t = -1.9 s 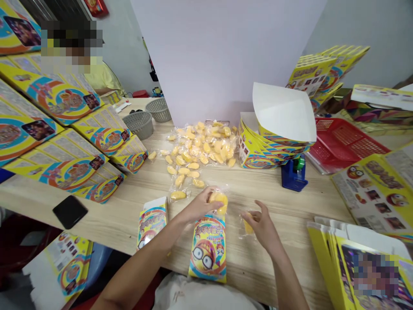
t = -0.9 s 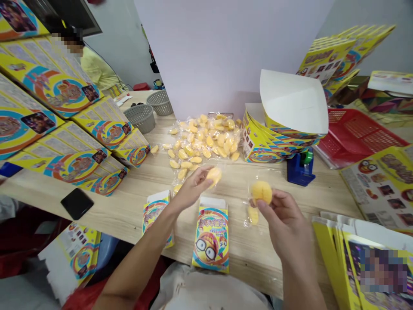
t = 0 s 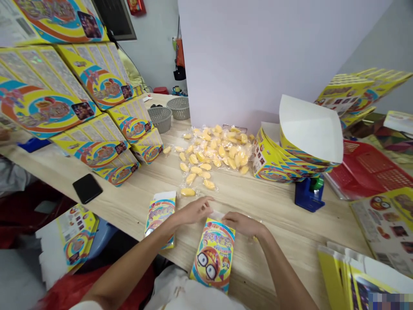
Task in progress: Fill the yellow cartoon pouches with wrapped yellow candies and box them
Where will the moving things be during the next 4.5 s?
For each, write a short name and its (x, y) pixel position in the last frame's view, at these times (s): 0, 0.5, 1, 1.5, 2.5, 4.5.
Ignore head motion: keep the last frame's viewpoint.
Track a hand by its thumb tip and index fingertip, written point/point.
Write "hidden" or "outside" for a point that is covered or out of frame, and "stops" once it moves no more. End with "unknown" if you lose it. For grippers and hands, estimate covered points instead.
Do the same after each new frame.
yellow cartoon pouch: (214, 253) (209, 261) outside outside (216, 300) hidden
left hand: (214, 210)/(216, 207) (219, 224)/(210, 233) (220, 245)/(218, 252) (201, 273)/(203, 266) (211, 251)/(209, 251) unknown
right hand: (223, 222)/(223, 228) (217, 232)/(219, 226) (238, 277)/(235, 261) (228, 276)/(229, 254) (224, 254)/(223, 255) (342, 200)/(334, 198)

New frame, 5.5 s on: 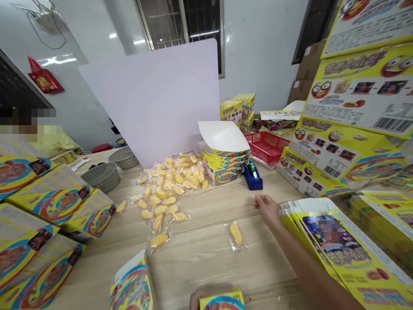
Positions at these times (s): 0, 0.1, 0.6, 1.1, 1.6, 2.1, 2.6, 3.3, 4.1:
yellow cartoon pouch: hidden outside outside outside outside (158, 302) (116, 283) stops
yellow cartoon pouch: (134, 287) (134, 287) (134, 287) (134, 287) (134, 287) outside outside outside outside
bunch of wrapped yellow candies: hidden hidden hidden hidden hidden hidden (154, 247) (165, 248) (237, 260)
right hand: (252, 190)/(251, 191) (245, 203)/(245, 207) (232, 290)/(194, 238) (218, 301)/(190, 251) (198, 295)/(202, 259) unknown

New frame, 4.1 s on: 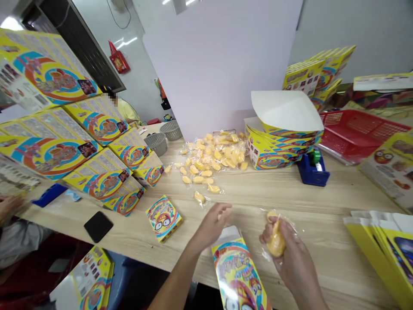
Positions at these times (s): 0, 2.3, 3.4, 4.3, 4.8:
bunch of wrapped yellow candies: (276, 239) (232, 176) stops
wrapped yellow candy: hidden (204, 177) hidden (208, 159) (204, 162)
left hand: (233, 212)/(238, 212) (204, 165)/(198, 163) unknown
right hand: (275, 222)/(266, 223) (228, 170)/(230, 176) (237, 166)/(224, 166) (237, 167)/(224, 169) (236, 168)/(225, 169)

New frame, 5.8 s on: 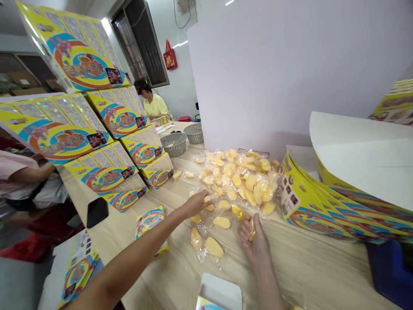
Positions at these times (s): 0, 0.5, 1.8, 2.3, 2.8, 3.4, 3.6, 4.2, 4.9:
bunch of wrapped yellow candies: (252, 228) hidden (260, 229) (258, 228) (266, 268) (269, 256) (268, 257) (261, 265) (264, 255)
wrapped yellow candy: (208, 204) (205, 233) hidden hidden hidden hidden hidden hidden hidden
wrapped yellow candy: hidden hidden (201, 189) (199, 211) hidden hidden hidden hidden hidden
wrapped yellow candy: hidden hidden hidden hidden (219, 209) (215, 206) (214, 214) (249, 241) hidden
wrapped yellow candy: hidden hidden hidden hidden (190, 197) (190, 197) (190, 197) (190, 197) (197, 211)
left hand: (214, 201)/(213, 199) (204, 242)/(227, 250) (206, 189)/(209, 191) (191, 197)/(209, 214) (243, 226)/(243, 224) (217, 194)/(226, 203) (212, 197)/(224, 211) (250, 230)/(243, 233) (192, 193)/(209, 203)

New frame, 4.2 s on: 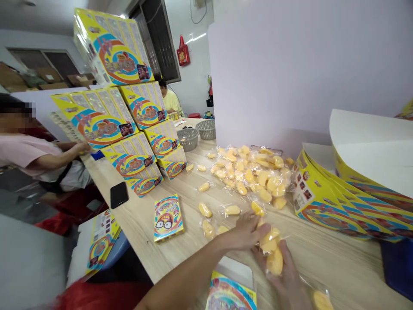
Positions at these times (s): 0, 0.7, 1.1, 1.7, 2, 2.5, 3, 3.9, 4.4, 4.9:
bunch of wrapped yellow candies: (272, 249) (275, 241) (274, 244) (266, 250) (274, 242) (272, 241) (272, 241) (273, 243) (275, 249) (296, 245)
wrapped yellow candy: (204, 187) (215, 196) (219, 208) hidden hidden hidden hidden hidden hidden hidden
wrapped yellow candy: (232, 210) (232, 210) (232, 210) (232, 210) (234, 210) (234, 206) (234, 225) (216, 220) (263, 227) hidden
left hand: (263, 217)/(256, 220) (211, 179)/(224, 190) (221, 199)/(229, 211) unknown
right hand: (280, 235)/(267, 227) (289, 233)/(272, 224) (290, 235)/(272, 225) (268, 239)/(262, 231) (286, 233)/(276, 228) (284, 233)/(275, 228) (283, 233)/(276, 227) (285, 234)/(278, 229) (292, 246)/(277, 237) (320, 242)/(302, 228)

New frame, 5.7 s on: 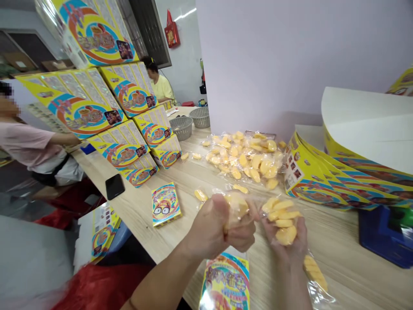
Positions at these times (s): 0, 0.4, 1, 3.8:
bunch of wrapped yellow candies: (281, 220) (284, 223) (301, 217) (300, 235)
wrapped yellow candy: (236, 208) (237, 192) hidden hidden
left hand: (218, 192)/(255, 221) (237, 177)/(250, 193) (256, 199)/(249, 189) (242, 220)/(247, 207)

